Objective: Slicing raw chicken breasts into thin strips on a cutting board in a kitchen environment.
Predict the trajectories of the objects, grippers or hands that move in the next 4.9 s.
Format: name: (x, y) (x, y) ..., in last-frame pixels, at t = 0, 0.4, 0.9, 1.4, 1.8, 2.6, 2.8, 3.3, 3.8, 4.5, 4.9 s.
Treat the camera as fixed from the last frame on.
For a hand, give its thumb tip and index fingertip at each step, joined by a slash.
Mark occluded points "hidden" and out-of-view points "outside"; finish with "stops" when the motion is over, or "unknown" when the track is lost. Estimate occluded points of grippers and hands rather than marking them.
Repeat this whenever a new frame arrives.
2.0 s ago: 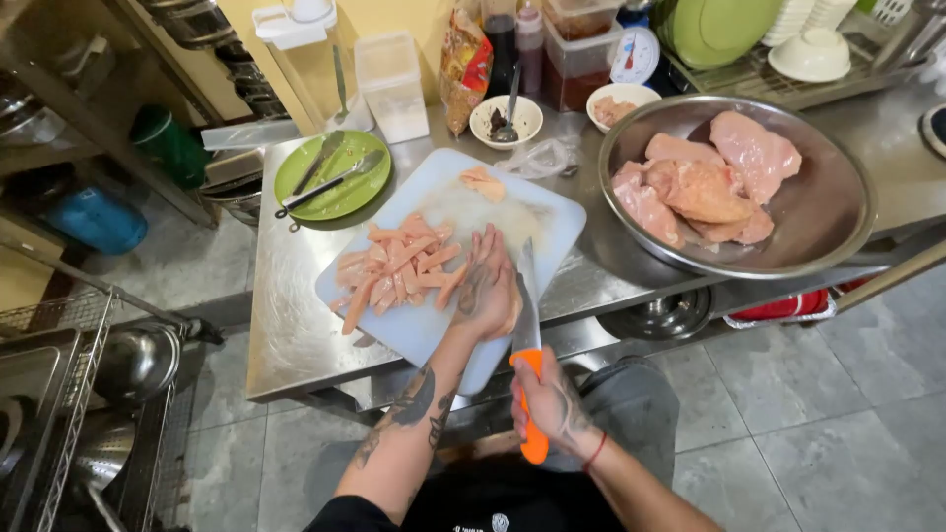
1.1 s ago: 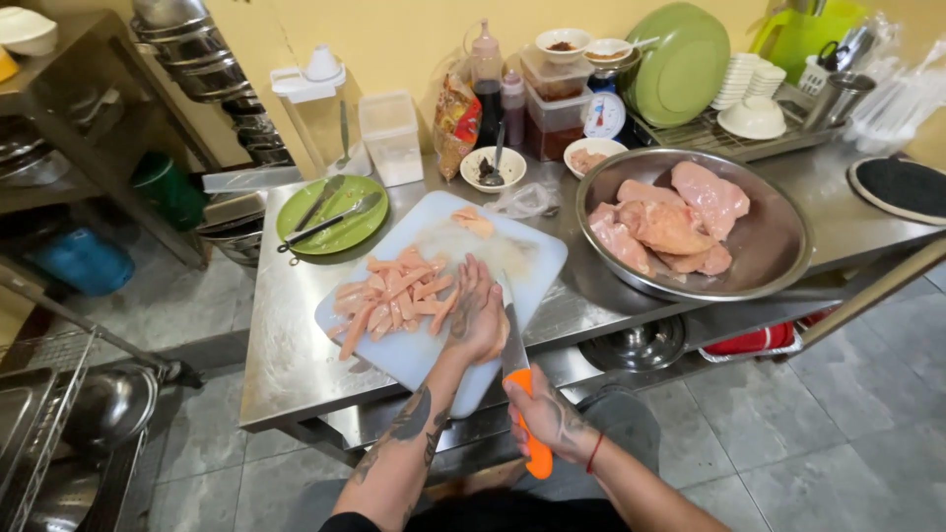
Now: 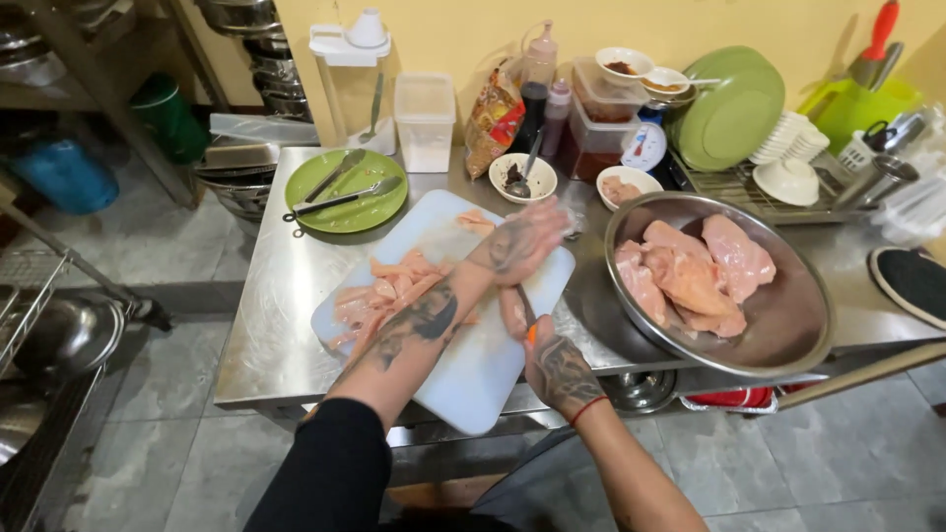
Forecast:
orange-handled knife: (529, 324) (527, 320) (521, 329) (523, 326) (523, 329) (523, 328) (521, 325) (529, 359) (550, 377) (536, 366) (523, 335)
raw chicken breast piece: (513, 310) (510, 304) (507, 299) (504, 293) (507, 294) (512, 294) (510, 298) (508, 297) (512, 300) (496, 313) (502, 316)
left hand: (559, 240)/(575, 220) (567, 247)/(577, 230) (559, 251)/(568, 227) (558, 246)/(564, 223) (557, 244)/(561, 225) (548, 237)/(547, 223) (549, 236)/(550, 218) (545, 291)/(561, 268) (525, 307)/(503, 273) (488, 302)/(474, 280) (491, 303)/(484, 310)
right hand: (521, 339)/(537, 337) (521, 335)/(535, 338) (513, 348)/(528, 345) (515, 345)/(529, 339) (516, 348)/(530, 342) (513, 348)/(528, 341) (509, 347)/(523, 341) (520, 384)/(542, 367) (545, 398)/(555, 404) (532, 383)/(545, 392) (507, 361)/(530, 357)

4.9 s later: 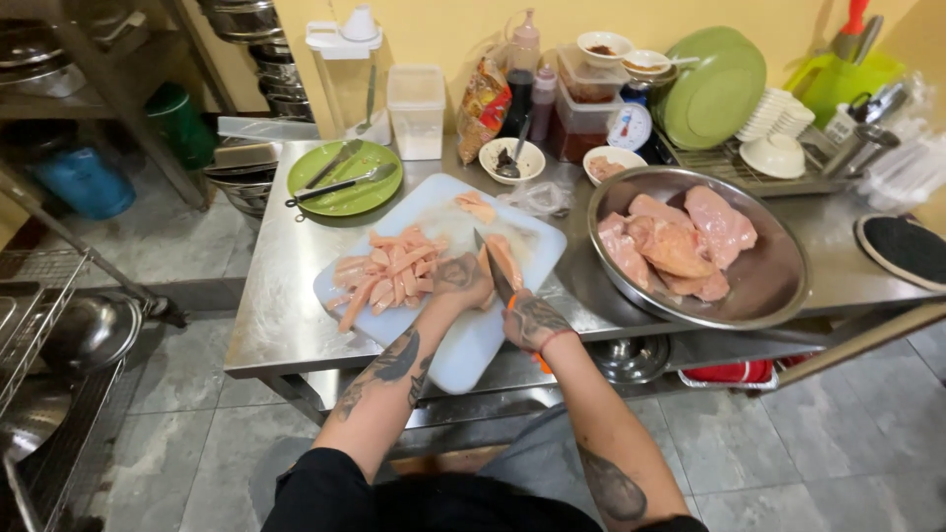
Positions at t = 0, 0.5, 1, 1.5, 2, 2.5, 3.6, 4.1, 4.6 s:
orange-handled knife: (507, 293) (494, 285) (519, 284) (544, 316) (537, 318) (517, 291) (490, 272) (535, 336) (517, 345)
raw chicken breast piece: (488, 278) (468, 252) (461, 332) (453, 319) (453, 319) (453, 319) (442, 319) (456, 308) (447, 296)
left hand: (481, 271)/(475, 280) (474, 244)/(464, 236) (457, 351)/(462, 328) (453, 304)/(456, 280) (450, 268)/(449, 262) (432, 253)/(437, 234) (450, 334)/(454, 314) (465, 317)/(473, 302) (443, 316)/(448, 292)
right hand: (491, 315)/(515, 314) (482, 312)/(502, 306) (509, 294)/(525, 315) (536, 330)/(546, 347) (533, 328)/(548, 333) (509, 316)/(524, 304) (494, 315)/(506, 281) (542, 357)/(538, 358) (518, 374)/(516, 340)

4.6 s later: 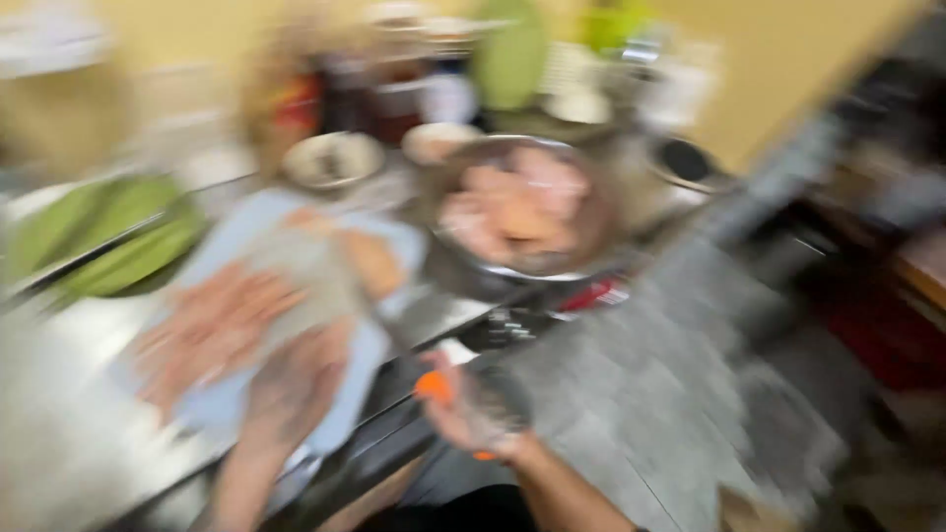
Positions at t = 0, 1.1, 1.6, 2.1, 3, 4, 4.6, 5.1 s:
orange-handled knife: (421, 372) (389, 373) (389, 374) (389, 371) (379, 351) (412, 299) (387, 318) (423, 309)
raw chicken breast piece: (328, 352) (343, 354) (346, 349) (346, 338) (339, 334) (347, 349) stops
thin raw chicken strip: hidden hidden hidden hidden hidden hidden (324, 277) (299, 274)
left hand: (333, 365)/(330, 335) (340, 369)/(351, 337) (343, 357)/(347, 333) (341, 359)/(346, 327) (348, 354)/(338, 323) (335, 355)/(349, 334) (309, 280)/(319, 278) (325, 321)/(331, 305)
right hand: (430, 403)/(419, 368) (438, 436)/(433, 439) (439, 438)/(445, 459) (425, 431)/(399, 389) (402, 402)/(385, 358) (423, 304)/(401, 275) (395, 327)/(384, 284) (423, 320)/(416, 279)

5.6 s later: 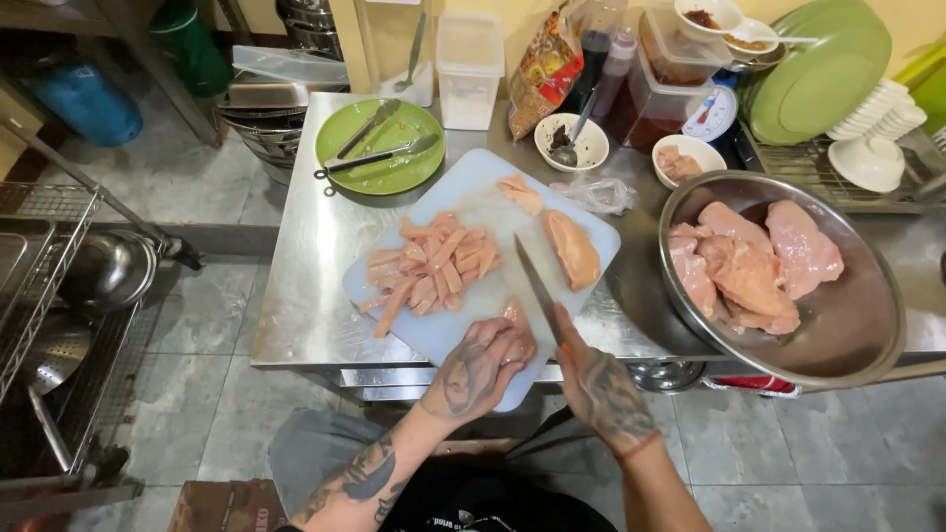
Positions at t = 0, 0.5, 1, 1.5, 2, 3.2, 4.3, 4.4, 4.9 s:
orange-handled knife: (556, 325) (544, 370) (539, 370) (541, 370) (536, 360) (534, 336) (580, 350) (584, 354) (587, 358)
left hand: (519, 363)/(522, 334) (516, 312)/(544, 290) (501, 320)/(541, 298) (505, 320)/(540, 297) (503, 319)/(530, 292) (520, 357)/(523, 342) (514, 365)/(518, 352) stops
right hand: (560, 351)/(561, 304) (563, 439)/(554, 394) (567, 441)/(577, 460) (572, 432)/(576, 443) (554, 426)/(544, 372) (556, 400)/(540, 339) (592, 352)/(580, 317) (597, 365)/(585, 329) (585, 376)/(592, 321)

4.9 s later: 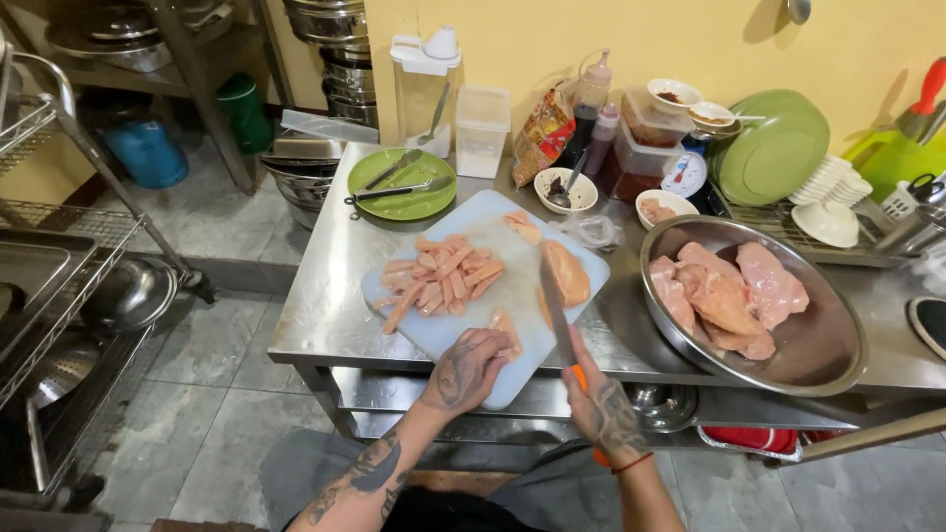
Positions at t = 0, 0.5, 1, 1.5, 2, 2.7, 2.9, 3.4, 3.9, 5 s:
orange-handled knife: (569, 355) (528, 359) (524, 351) (520, 353) (520, 353) (521, 352) (523, 366) (534, 369) (528, 365) (521, 360)
left hand: (503, 355)/(511, 345) (555, 261)/(565, 257) (559, 279)/(566, 279) (558, 286)/(566, 288) (565, 287)/(569, 258) (563, 292)/(567, 264) (563, 297)/(567, 266) (506, 348)/(504, 324) (501, 347)/(497, 339) (546, 275)/(557, 270)
right hand: (567, 369)/(574, 323) (535, 394)/(535, 346) (531, 400)/(533, 352) (539, 408)/(529, 379) (527, 405)/(529, 356) (532, 402)/(530, 348) (532, 398)/(529, 344) (536, 385)/(529, 333) (547, 416)/(535, 365) (528, 402)/(528, 352)

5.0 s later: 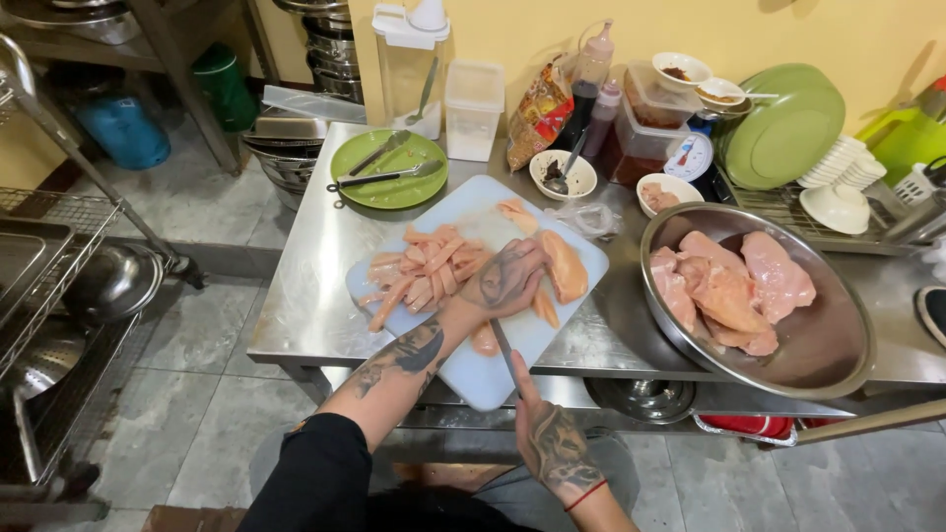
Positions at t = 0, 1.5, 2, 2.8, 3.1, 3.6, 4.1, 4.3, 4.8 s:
orange-handled knife: (510, 362) (496, 339) (502, 341) (531, 367) (532, 373) (525, 358) (520, 352) (546, 381) (515, 348)
raw chicken breast piece: (485, 338) (485, 332) (488, 334) (501, 337) (504, 338) (504, 343) (501, 341) (501, 341) (494, 332)
left hand: (537, 273)/(548, 268) (485, 345)/(486, 335) (489, 353)/(489, 343) (491, 285)/(494, 283) (554, 274)/(560, 273) (555, 285)/(557, 282) (546, 279)/(548, 251) (529, 282)/(525, 250) (501, 348)/(497, 337)
right hand: (516, 405)/(517, 354) (516, 395)/(506, 342) (523, 398)/(509, 340) (541, 394)/(531, 344) (541, 401)/(536, 351) (540, 402)/(530, 354) (539, 396)/(523, 344) (542, 390)/(529, 349) (535, 414)/(519, 350)

